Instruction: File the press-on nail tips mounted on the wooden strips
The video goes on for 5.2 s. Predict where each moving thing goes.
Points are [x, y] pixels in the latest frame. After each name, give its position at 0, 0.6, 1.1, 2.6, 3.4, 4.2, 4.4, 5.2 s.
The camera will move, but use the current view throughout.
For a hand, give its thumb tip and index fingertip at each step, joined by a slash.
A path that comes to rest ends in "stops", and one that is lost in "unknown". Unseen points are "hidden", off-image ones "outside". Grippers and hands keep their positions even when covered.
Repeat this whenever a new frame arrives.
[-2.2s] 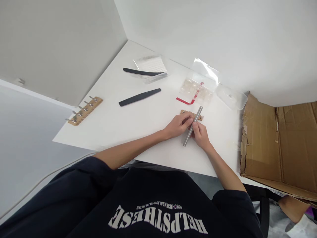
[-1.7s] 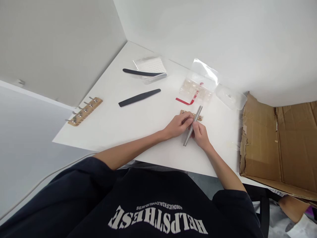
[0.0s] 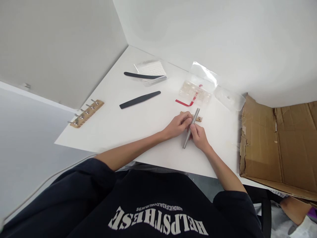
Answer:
right hand: [191, 124]/[189, 133] [192, 124]/[189, 132] [193, 123]/[190, 132] [193, 123]/[189, 134] [191, 124]/[190, 136] [190, 125]/[191, 139] [190, 126]/[191, 139] [189, 127]/[192, 142]

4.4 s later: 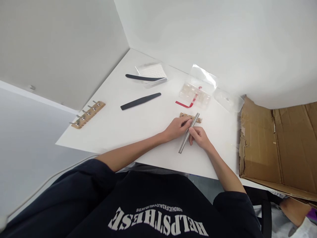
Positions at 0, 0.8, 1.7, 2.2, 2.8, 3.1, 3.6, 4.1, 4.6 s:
right hand: [190, 127]/[191, 140] [189, 128]/[192, 143] [186, 131]/[192, 146] [186, 131]/[192, 146] [187, 131]/[192, 147] [188, 129]/[193, 145] [187, 130]/[192, 147] stops

